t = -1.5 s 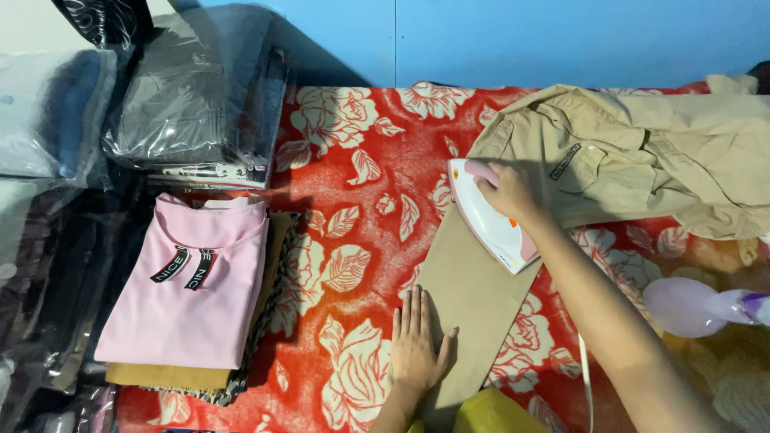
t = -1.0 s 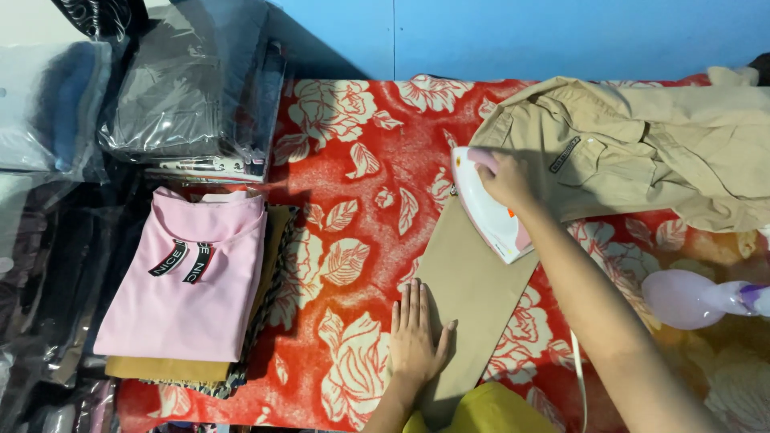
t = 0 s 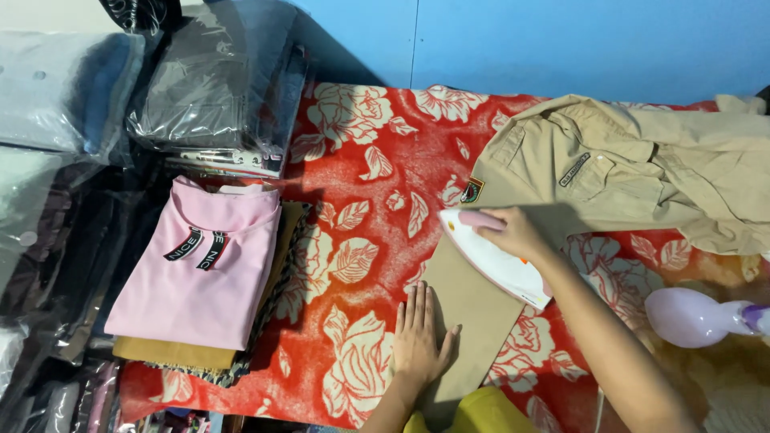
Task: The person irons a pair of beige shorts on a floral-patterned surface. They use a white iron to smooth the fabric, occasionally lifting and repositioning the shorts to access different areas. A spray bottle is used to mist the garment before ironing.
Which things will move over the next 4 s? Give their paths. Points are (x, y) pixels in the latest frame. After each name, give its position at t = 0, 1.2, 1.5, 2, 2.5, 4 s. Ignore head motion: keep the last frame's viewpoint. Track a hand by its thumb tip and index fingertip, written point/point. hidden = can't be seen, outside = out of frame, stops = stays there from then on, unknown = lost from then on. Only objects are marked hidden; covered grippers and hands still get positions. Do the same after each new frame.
white and pink iron: (497, 256) (523, 272) (485, 251) (492, 258) (499, 281) (524, 271)
left hand: (456, 327)/(428, 288) (458, 328)/(428, 290) (456, 327)/(428, 290) (455, 328)/(427, 289) (455, 329)/(426, 290) (446, 326)/(409, 293)
right hand: (480, 232)/(476, 212) (505, 238)/(510, 222) (469, 218)/(471, 217) (476, 223)/(475, 213) (478, 259)/(476, 237) (507, 236)/(515, 224)

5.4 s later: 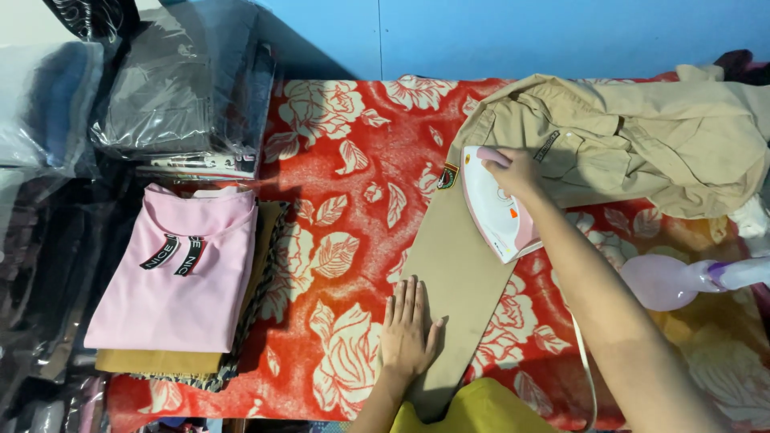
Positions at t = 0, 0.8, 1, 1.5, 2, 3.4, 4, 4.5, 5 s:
white and pink iron: (499, 207) (483, 196) (485, 204) (486, 199) (480, 208) (483, 205) (477, 193) (475, 217) (491, 245)
right hand: (487, 162)/(487, 150) (470, 153)/(471, 153) (470, 167)/(468, 153) (472, 159)/(476, 149) (463, 175)/(463, 160) (468, 166)/(470, 158) (463, 151)/(466, 146) (455, 190)/(452, 171) (469, 224)/(468, 203)

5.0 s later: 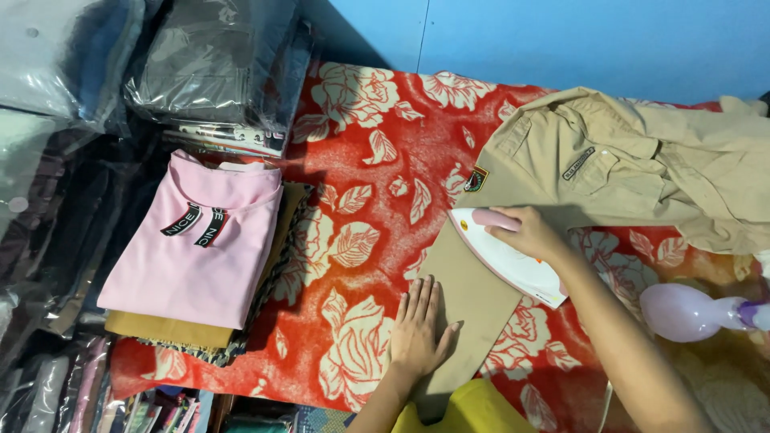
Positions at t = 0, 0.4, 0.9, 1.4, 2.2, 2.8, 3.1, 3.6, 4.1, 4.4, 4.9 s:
white and pink iron: (509, 255) (508, 250) (501, 275) (560, 271) (530, 227) (506, 213) (502, 215) (497, 263) (472, 324) (556, 264) (555, 263)
left hand: (455, 324)/(436, 283) (456, 325)/(436, 284) (450, 320)/(421, 280) (449, 321)/(422, 282) (449, 321)/(422, 283) (450, 321)/(423, 283) (450, 321)/(423, 283) (446, 318)/(413, 281) (412, 322)/(388, 286) (417, 316)/(394, 285) (437, 320)/(419, 283)
right hand: (490, 231)/(490, 210) (491, 213)/(497, 198) (485, 247)/(489, 224) (562, 225)/(569, 235) (524, 181)/(526, 181) (494, 171)/(499, 161) (489, 179)/(490, 161) (475, 243)/(472, 218) (444, 316)/(440, 286) (549, 220)/(553, 214) (550, 219)/(560, 224)

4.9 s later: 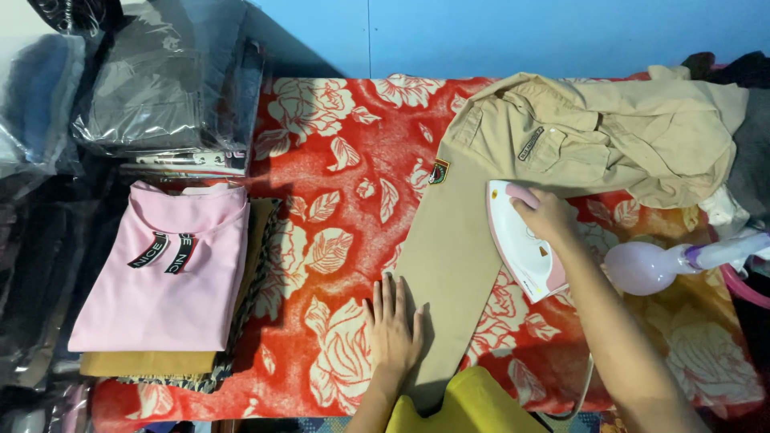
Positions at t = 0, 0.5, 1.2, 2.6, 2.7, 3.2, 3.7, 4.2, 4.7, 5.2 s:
white and pink iron: (525, 241) (487, 196) (470, 191) (462, 199) (461, 198) (476, 231) (564, 283) (641, 320) stops
beige garment with patches: (541, 159) (541, 159) (541, 159) (541, 159) (541, 159) (541, 159) (541, 159) (541, 159) (563, 164) (515, 175)
purple spray bottle: (661, 265) (661, 265) (661, 265) (661, 265) (661, 265) (661, 265) (661, 265) (688, 271) (751, 270) (750, 265)
left hand: (420, 310)/(399, 278) (421, 307)/(398, 275) (420, 305)/(398, 274) (421, 303)/(397, 272) (421, 304)/(397, 273) (421, 303)/(390, 274) (426, 292)/(403, 267) (446, 231)/(428, 215) (475, 166)/(465, 174) (371, 198)/(378, 205)
right hand: (513, 199)/(524, 204) (471, 154)/(474, 151) (455, 154)/(461, 151) (444, 169)/(446, 154) (442, 168)/(445, 156) (456, 205)/(457, 188) (543, 252)/(553, 232) (662, 285)/(718, 280) (729, 279)/(753, 266) (691, 245)/(693, 250)

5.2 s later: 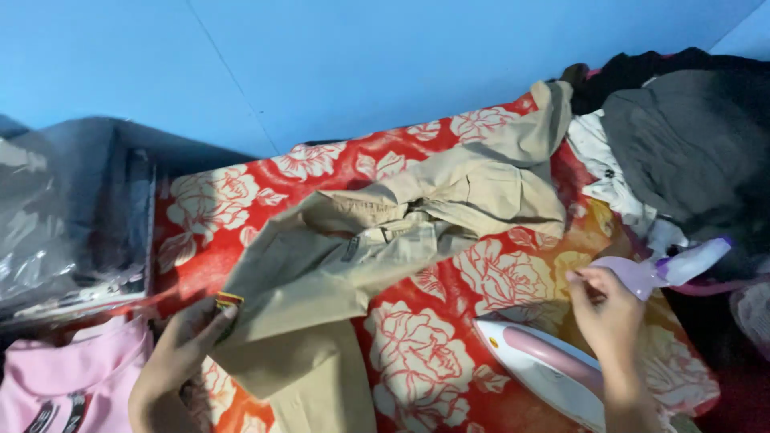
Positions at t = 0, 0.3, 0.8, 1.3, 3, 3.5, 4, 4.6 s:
white and pink iron: (551, 367) (551, 367) (551, 367) (551, 367) (551, 367) (551, 367) (564, 363) (562, 381)
beige garment with patches: (391, 241) (384, 249) (374, 239) (394, 187) hidden (388, 241) (378, 247) (382, 220)
left hand: (235, 311)/(249, 312) (289, 318)/(270, 297) (340, 225)/(313, 209) (320, 181)/(274, 170) unknown
right hand: (573, 276)/(578, 278) (390, 221)/(399, 202) (385, 179)/(370, 134) (539, 11)/(540, 28) unknown

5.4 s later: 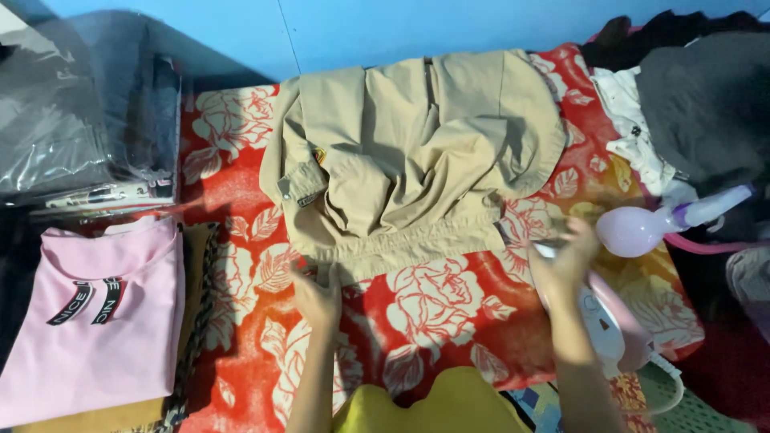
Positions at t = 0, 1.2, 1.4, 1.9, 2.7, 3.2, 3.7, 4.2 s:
white and pink iron: (604, 320) (604, 320) (604, 320) (604, 320) (604, 320) (559, 319) (425, 260) (422, 252)
purple spray bottle: (650, 226) (512, 355) (523, 343) (461, 220) (630, 241) (632, 254) stops
left hand: (334, 263)/(301, 258) (295, 288)/(283, 275) (300, 288)/(287, 278) (304, 285)/(291, 278) (309, 278)/(298, 277) (313, 270)/(305, 273) (314, 272)/(306, 282) (313, 276)/(310, 286)
right hand: (537, 235)/(572, 227) (501, 313)/(501, 301) (513, 296)/(511, 269) (451, 164)/(454, 162) (671, 199)/(717, 198) (541, 271)/(568, 288) (398, 265)/(426, 246) (383, 241)/(413, 238)

